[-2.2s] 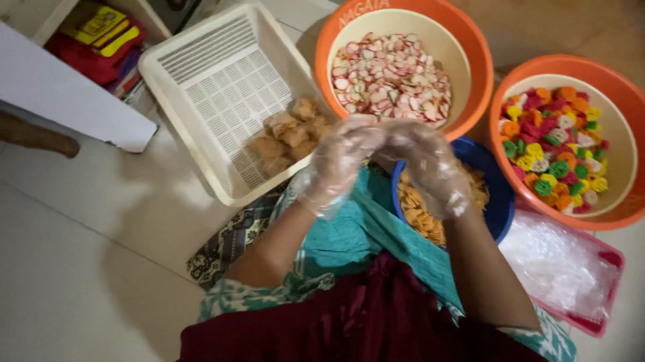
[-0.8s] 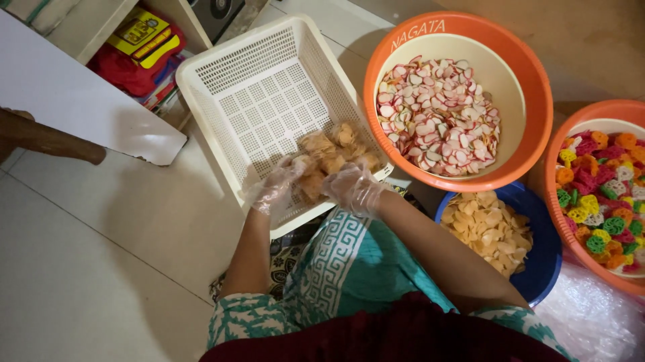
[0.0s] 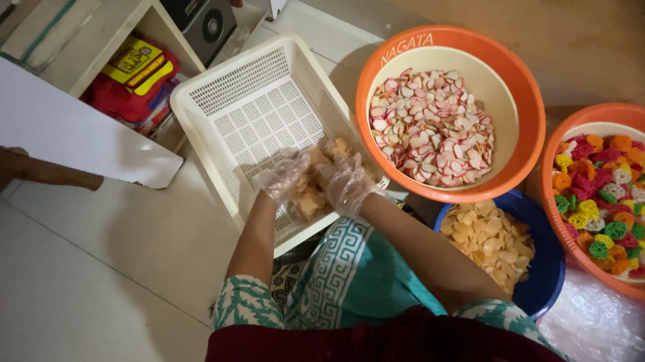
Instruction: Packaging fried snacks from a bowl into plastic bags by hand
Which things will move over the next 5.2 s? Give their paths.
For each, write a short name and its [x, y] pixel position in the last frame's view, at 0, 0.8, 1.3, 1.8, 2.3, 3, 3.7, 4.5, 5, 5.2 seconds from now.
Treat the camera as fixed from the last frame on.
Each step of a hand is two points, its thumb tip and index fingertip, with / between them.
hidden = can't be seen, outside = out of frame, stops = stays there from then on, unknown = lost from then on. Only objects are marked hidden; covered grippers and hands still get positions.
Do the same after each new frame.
clear plastic snack bag: hidden hidden hidden hidden hidden hidden outside [507, 230] [529, 255] [513, 241]
bunch of filled snack packets: [317, 181] [325, 182] [330, 182] [332, 179] [339, 175] stops
left hand: [291, 160]/[306, 155] [312, 158]/[321, 155] [285, 168]/[300, 156] [283, 194]/[290, 171] [350, 153]/[344, 135] [608, 331]/[620, 322] outside [506, 230]/[487, 211] [527, 253]/[509, 237] [502, 233]/[484, 229]
right hand: [338, 150]/[343, 164] [332, 180]/[330, 171] [362, 189]/[358, 180] [380, 193]/[377, 182] [470, 193]/[471, 169] [617, 343]/[634, 318] outside [526, 243]/[525, 248] [545, 269]/[546, 273] [531, 255]/[527, 256]

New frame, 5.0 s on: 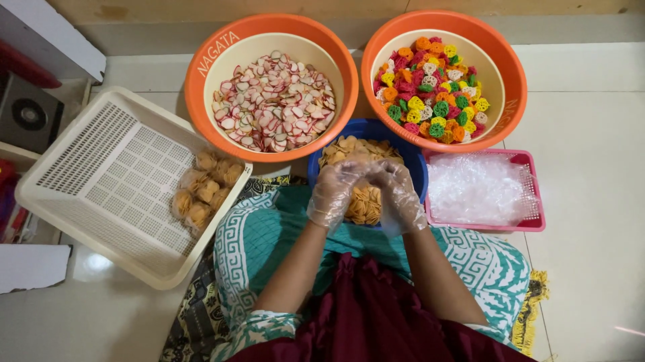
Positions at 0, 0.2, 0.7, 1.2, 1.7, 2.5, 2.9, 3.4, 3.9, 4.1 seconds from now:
clear plastic snack bag: [361, 171] [357, 166] [352, 168] [336, 159] [338, 157] [362, 163] [362, 165] [367, 166] [370, 167] [373, 166]
left hand: [369, 170]/[354, 165] [353, 165]/[340, 169] [349, 154]/[340, 163] [343, 152]/[338, 158] [346, 148]/[342, 160] [363, 156]/[354, 165] [370, 155]/[370, 168] [371, 159]/[372, 171] [371, 165]/[370, 168] [369, 158]/[369, 168]
right hand: [361, 175]/[366, 177] [367, 170]/[368, 172] [366, 166]/[366, 168] [335, 210]/[346, 185] [359, 191]/[363, 190] [368, 158]/[377, 151] [367, 166]/[371, 158] [374, 165]/[373, 151] [375, 149]/[375, 144] [385, 148]/[386, 142]

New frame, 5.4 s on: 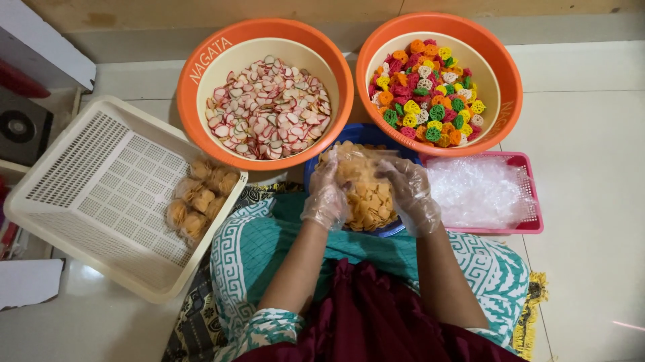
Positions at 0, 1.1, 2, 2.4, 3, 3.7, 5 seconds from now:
clear plastic snack bag: [356, 168] [358, 177] [357, 179] [350, 175] [340, 167] [335, 155] [339, 159]
left hand: [335, 156]/[328, 162] [330, 150]/[343, 169] [332, 154]/[349, 165] [328, 165]/[338, 166] [314, 150]/[332, 154] [306, 148]/[322, 145] [309, 149]/[328, 149]
right hand: [373, 166]/[369, 178] [387, 161]/[380, 178] [367, 166]/[366, 164] [368, 181]/[365, 181] [346, 181]/[356, 168] [365, 197]/[361, 193] [366, 141]/[365, 126]

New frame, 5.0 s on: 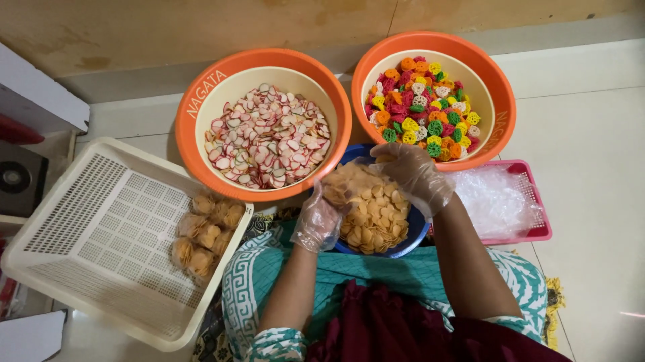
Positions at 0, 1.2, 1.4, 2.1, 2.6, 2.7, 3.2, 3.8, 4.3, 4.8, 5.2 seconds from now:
handful of tan chips: [383, 158] [363, 167] hidden hidden hidden hidden hidden hidden hidden hidden hidden
handful of tan chips: hidden hidden hidden hidden [385, 204] [388, 189] [367, 174] hidden hidden hidden hidden
right hand: [374, 168]/[370, 152] [367, 174]/[354, 159] [361, 162]/[357, 147] [374, 227]/[378, 224] [382, 200]/[384, 209] [373, 194]/[379, 191] [358, 169]/[367, 164] [377, 167]/[381, 163] [359, 246]/[370, 222] [366, 227]/[372, 228] [373, 222]/[378, 224]

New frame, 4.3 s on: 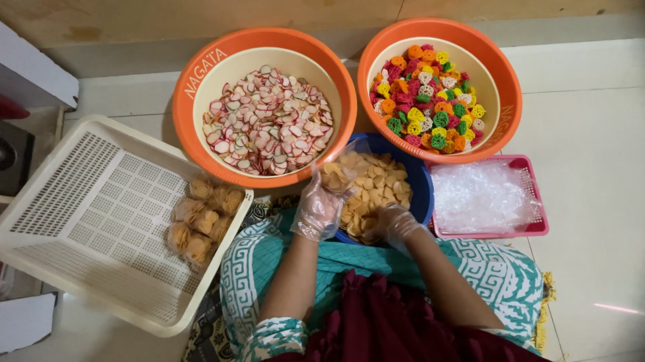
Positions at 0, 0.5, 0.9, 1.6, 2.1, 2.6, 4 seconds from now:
handful of tan chips: hidden hidden hidden [382, 213] [402, 166] [371, 166] hidden
right hand: [358, 236]/[369, 213] [365, 217]/[372, 219] [372, 212]/[377, 214] [377, 211]/[381, 214] [395, 171]/[398, 170] [365, 166]/[369, 156] [344, 231]/[352, 212]

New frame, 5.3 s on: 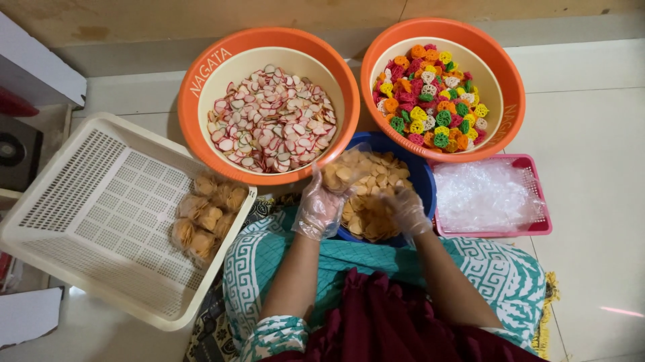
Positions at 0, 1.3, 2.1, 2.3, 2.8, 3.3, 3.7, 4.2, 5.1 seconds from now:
handful of tan chips: [389, 193] [385, 159] [375, 163] [371, 165] hidden hidden hidden hidden hidden
handful of tan chips: hidden hidden hidden hidden hidden hidden hidden [376, 203] [382, 152]
right hand: [379, 198]/[386, 197] [367, 164]/[375, 154] [370, 164]/[376, 156] [369, 165]/[377, 160] [362, 165]/[368, 159] [361, 193]/[367, 186] [344, 228]/[357, 207] [369, 206]/[372, 201] [379, 134]/[385, 137]

